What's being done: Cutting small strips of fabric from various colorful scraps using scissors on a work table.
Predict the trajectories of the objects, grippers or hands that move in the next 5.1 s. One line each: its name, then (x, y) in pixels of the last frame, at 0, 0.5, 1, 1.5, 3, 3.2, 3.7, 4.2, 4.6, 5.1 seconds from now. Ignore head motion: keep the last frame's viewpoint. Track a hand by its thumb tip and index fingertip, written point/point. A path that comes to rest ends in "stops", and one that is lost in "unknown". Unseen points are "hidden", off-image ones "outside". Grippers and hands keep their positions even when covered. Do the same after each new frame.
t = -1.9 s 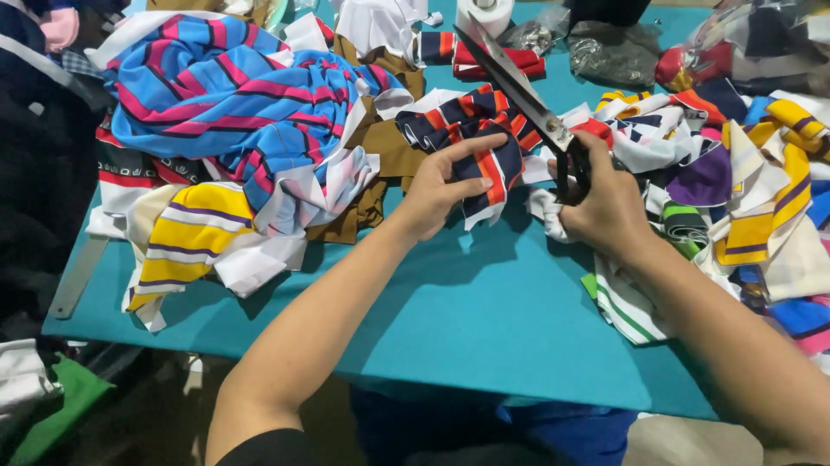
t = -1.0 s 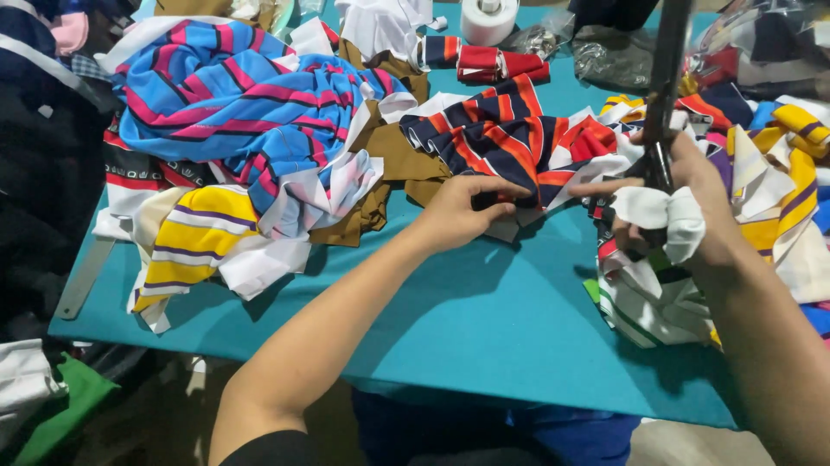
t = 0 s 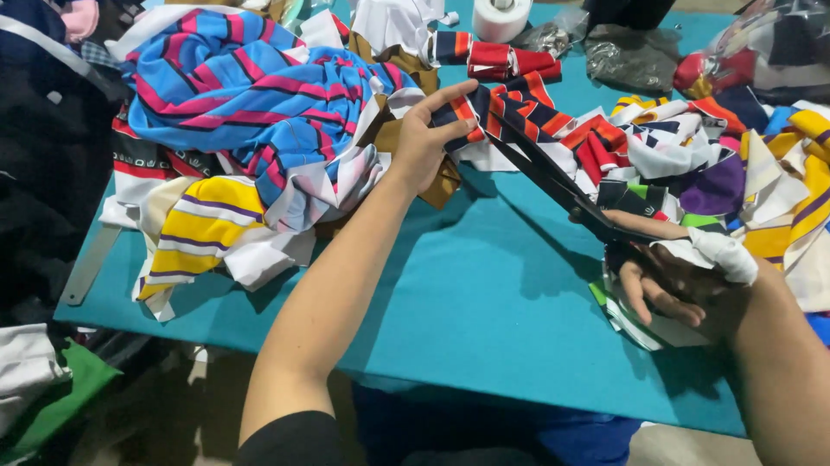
large black scissors: (578, 205) (553, 216) (539, 219) (537, 222) (529, 227) (530, 226) (531, 225) (535, 224) (529, 226) (528, 226)
left hand: (477, 119)/(474, 85) (490, 133)/(482, 81) (511, 150)/(494, 83) (519, 157)/(496, 83) (494, 126)/(490, 79) (500, 141)/(500, 82) (509, 150)/(500, 81) (512, 155)/(500, 78) (492, 126)/(493, 81) (498, 137)/(496, 79)
right hand: (642, 266)/(589, 213) (600, 256)/(549, 225) (570, 263)/(533, 224) (539, 276)/(534, 232) (534, 300)/(521, 241) (536, 293)/(526, 242) (538, 300)/(523, 242) (538, 279)/(528, 236) (531, 298)/(524, 244) (536, 301)/(520, 243)

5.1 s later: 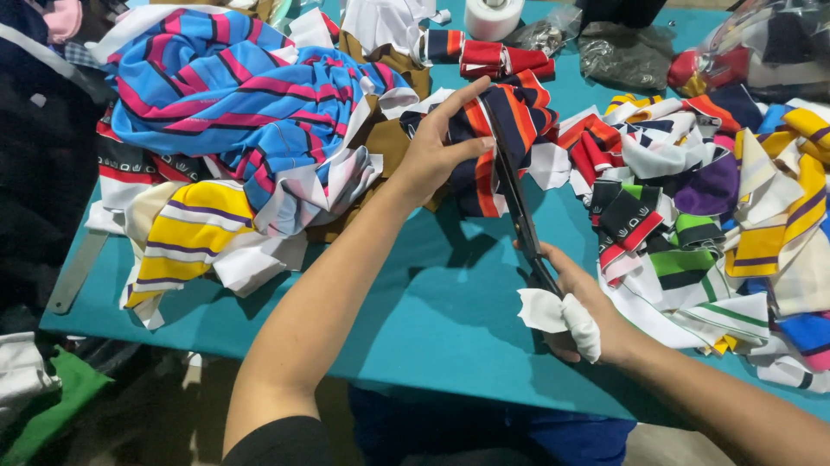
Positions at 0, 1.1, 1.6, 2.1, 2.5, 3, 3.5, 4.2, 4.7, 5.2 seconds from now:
left hand: (493, 140)/(490, 81) (504, 161)/(491, 75) (504, 156)/(490, 77) (492, 137)/(489, 78) (501, 154)/(491, 80) (497, 149)/(493, 80) (508, 169)/(487, 79) (496, 154)/(483, 79) (490, 147)/(482, 80) (484, 132)/(483, 79)

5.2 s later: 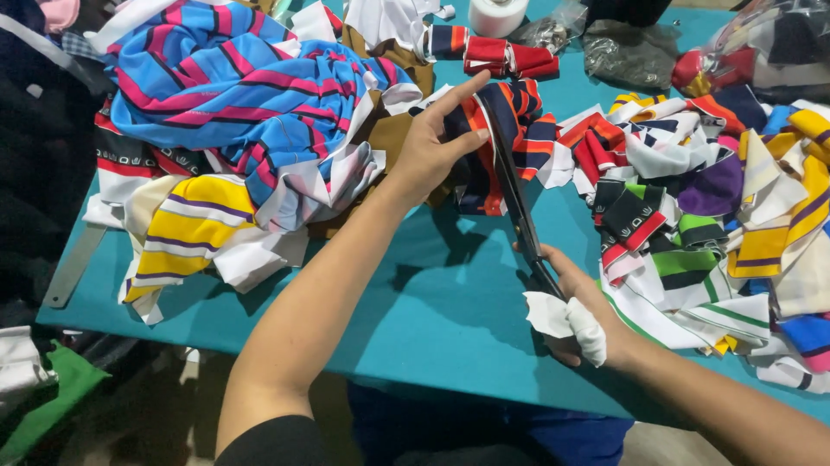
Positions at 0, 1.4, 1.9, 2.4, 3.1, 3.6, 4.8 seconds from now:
navy and orange striped fabric: (495, 145) (494, 146) (488, 146) (486, 149) (488, 149) (485, 149) (485, 162)
left hand: (487, 130)/(486, 77) (487, 133)/(485, 79) (500, 160)/(486, 78) (500, 158)/(485, 77) (500, 155)/(489, 80) (500, 163)/(487, 80) (498, 151)/(485, 78)
right hand: (527, 301)/(516, 250) (528, 298)/(519, 247) (526, 310)/(514, 248) (536, 282)/(518, 243) (533, 286)/(519, 241) (532, 308)/(518, 245) (530, 293)/(518, 243)

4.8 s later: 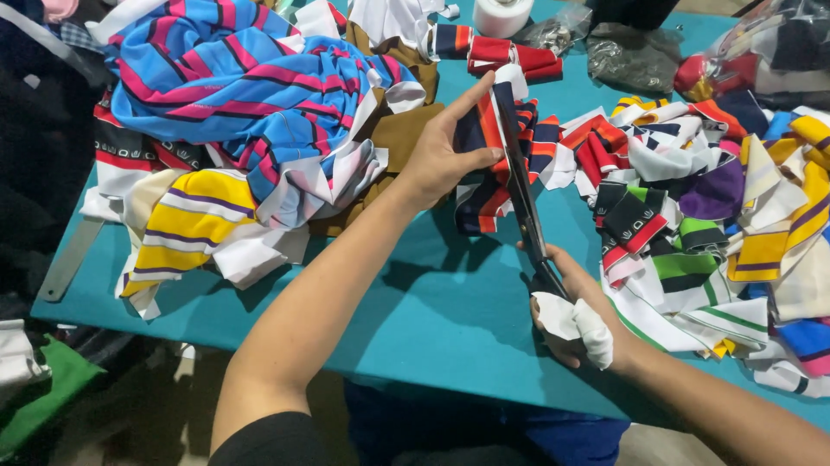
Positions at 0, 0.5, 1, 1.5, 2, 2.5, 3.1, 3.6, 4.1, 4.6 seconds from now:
navy and orange striped fabric: (490, 162) (491, 166) (491, 155) (491, 154) (495, 156) (499, 159) (492, 168) (496, 167) (504, 174) (502, 175)
left hand: (504, 150)/(492, 78) (498, 135)/(493, 78) (509, 158)/(497, 79) (512, 155)/(495, 79) (518, 166)/(497, 81) (523, 172)/(501, 84) (502, 129)/(478, 88) (489, 121)/(491, 128) (494, 133)/(505, 125) (489, 141)/(501, 127)
right hand: (533, 293)/(521, 244) (531, 287)/(525, 250) (535, 310)/(523, 248) (535, 288)/(525, 245) (529, 299)/(526, 244) (537, 307)/(525, 246) (536, 303)/(526, 245) (525, 323)/(519, 249) stops

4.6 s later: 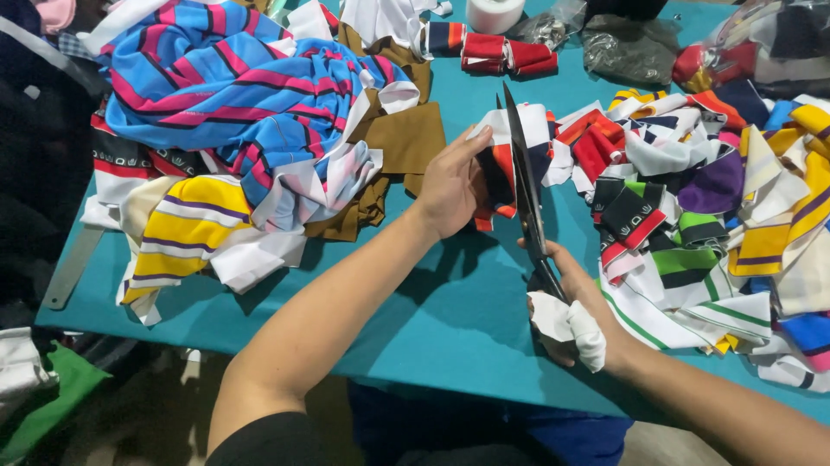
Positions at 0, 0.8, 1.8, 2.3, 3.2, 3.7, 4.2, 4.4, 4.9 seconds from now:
large black scissors: (533, 228) (536, 227) (567, 184) (582, 190) stops
navy and orange striped fabric: (499, 173) (506, 181) (501, 195) (506, 202) (508, 211) (516, 212) (558, 219) (515, 217) (595, 183)
left hand: (485, 139)/(497, 124) (500, 147)/(509, 130) (545, 227)/(534, 218) (545, 232)/(538, 223) (550, 234)/(540, 225) (551, 223)/(542, 219) (599, 194)/(576, 188) outside (612, 166)/(564, 188)
right hand: (525, 318)/(520, 242) (531, 313)/(519, 244) (601, 270)/(595, 200) (633, 243)/(669, 191) (621, 249)/(623, 221) (600, 202)/(582, 219) (556, 223)/(562, 189) (571, 222)/(553, 207) (673, 149)/(663, 144)

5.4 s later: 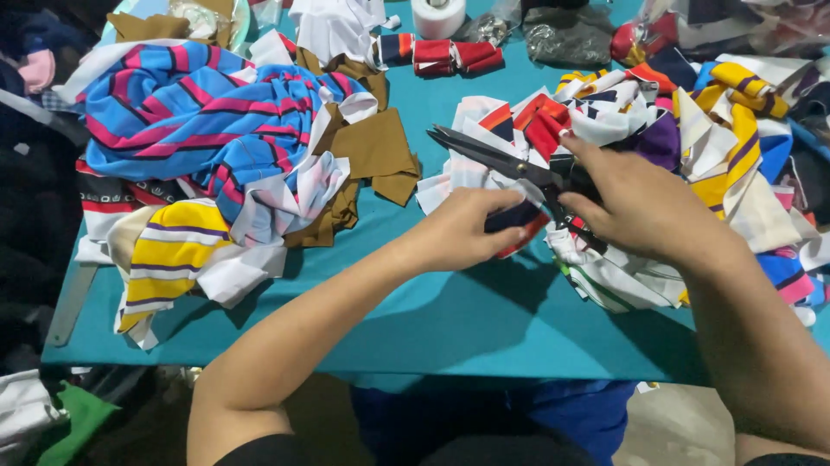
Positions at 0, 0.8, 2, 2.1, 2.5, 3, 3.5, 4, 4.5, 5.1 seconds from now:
navy and orange striped fabric: (512, 223) (510, 172) (478, 191) (482, 188) (503, 211) (519, 203) (506, 196) (524, 203) (489, 199) (485, 171)
left hand: (523, 233)/(522, 226) (485, 177)/(521, 136) (435, 149)/(447, 145) (433, 155)/(445, 149) (490, 183)/(497, 178) (479, 188)/(496, 167) (469, 189)/(496, 169) (501, 212)/(500, 193) (466, 168)/(479, 199) (432, 139)/(455, 160)
right hand: (563, 203)/(560, 135) (501, 214)/(504, 215) (501, 207)/(487, 203) (500, 225)/(491, 217) (506, 229)/(496, 212) (523, 217)/(510, 215) (504, 220)/(496, 211) (518, 218)/(509, 206) (494, 222)/(478, 199) (503, 206)/(508, 193)

